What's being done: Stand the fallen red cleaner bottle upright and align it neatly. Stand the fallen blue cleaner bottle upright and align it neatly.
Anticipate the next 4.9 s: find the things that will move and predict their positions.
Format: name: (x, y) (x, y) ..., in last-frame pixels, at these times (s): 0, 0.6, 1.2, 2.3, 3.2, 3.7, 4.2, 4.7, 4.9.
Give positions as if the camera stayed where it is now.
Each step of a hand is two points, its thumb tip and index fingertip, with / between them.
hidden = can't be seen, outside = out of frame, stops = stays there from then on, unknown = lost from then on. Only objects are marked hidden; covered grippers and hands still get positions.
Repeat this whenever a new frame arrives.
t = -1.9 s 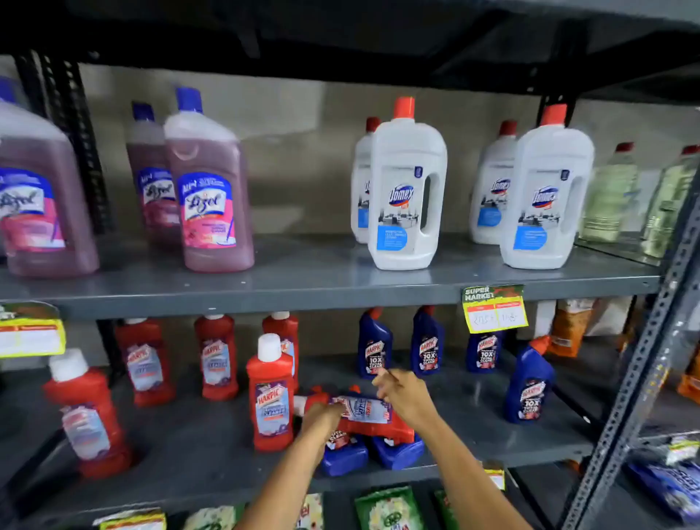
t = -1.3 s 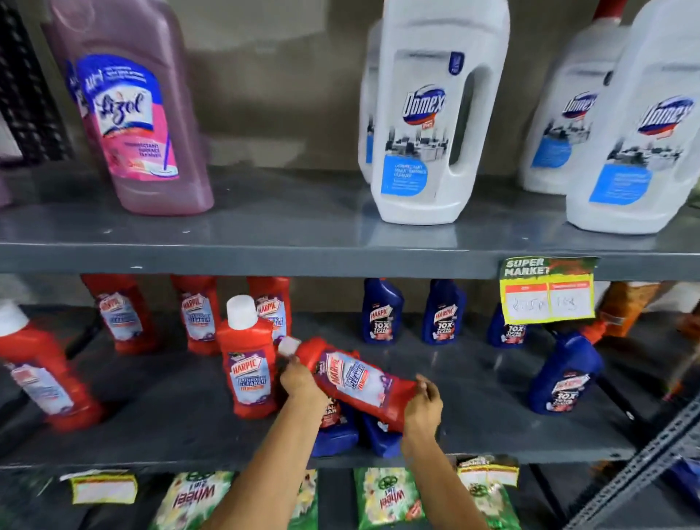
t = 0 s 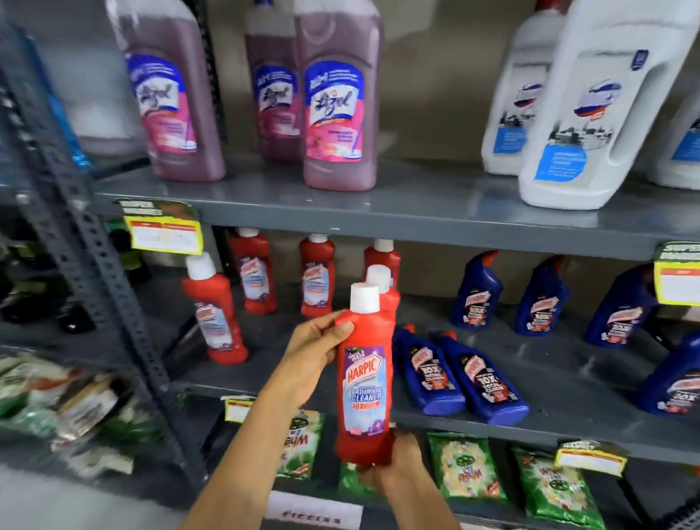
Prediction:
red Harpic bottle with white cap: (364, 382) (297, 316) (310, 320) (297, 320) stops
blue Harpic bottle with orange cap: (483, 381) (483, 381) (483, 381) (481, 383) (491, 323) (523, 335) (589, 359) (590, 364) (588, 358)
left hand: (353, 329)/(359, 315) (277, 281)/(288, 273) (295, 291)/(303, 278) (465, 351)/(467, 372) (470, 315)/(481, 321) (505, 332)/(507, 326) (570, 358)/(571, 343) (543, 355)/(536, 337) (460, 355)/(456, 342)
right hand: (384, 425)/(367, 419) (304, 372)/(319, 346) (320, 370)/(330, 349) (494, 354)/(491, 361) (514, 317)/(495, 320) (548, 334)/(527, 330) (616, 355)/(600, 346) (623, 387)/(614, 378) (579, 396)/(580, 395)

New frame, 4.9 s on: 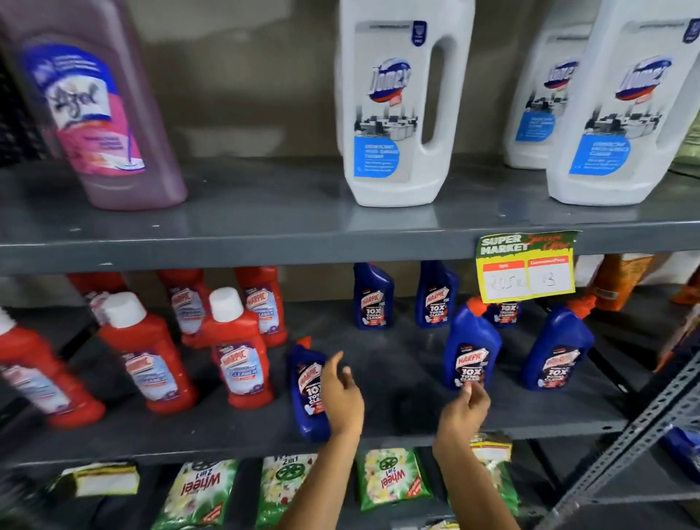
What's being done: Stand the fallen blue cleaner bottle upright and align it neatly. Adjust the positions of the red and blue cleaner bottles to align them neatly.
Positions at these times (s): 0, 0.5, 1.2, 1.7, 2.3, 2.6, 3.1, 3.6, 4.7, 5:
blue Harpic bottle with orange cap: (312, 391) (313, 395) (325, 369) (357, 356) (386, 353) (398, 349) stops
left hand: (344, 369)/(343, 354) (290, 398)/(304, 393) (303, 374)/(308, 358) (337, 363)/(344, 348) (363, 359)/(370, 344) (362, 374)/(368, 361) (196, 434)/(195, 425) (197, 403)/(142, 403) (194, 414)/(139, 407) (207, 424)/(142, 420)
right hand: (466, 390)/(469, 387) (347, 383)/(342, 390) (355, 372)/(342, 359) (380, 358)/(369, 349) (406, 355)/(398, 345) (428, 376)/(426, 364) (245, 414)/(292, 383) (218, 401)/(274, 380) (216, 407)/(277, 384) (227, 408)/(280, 387)

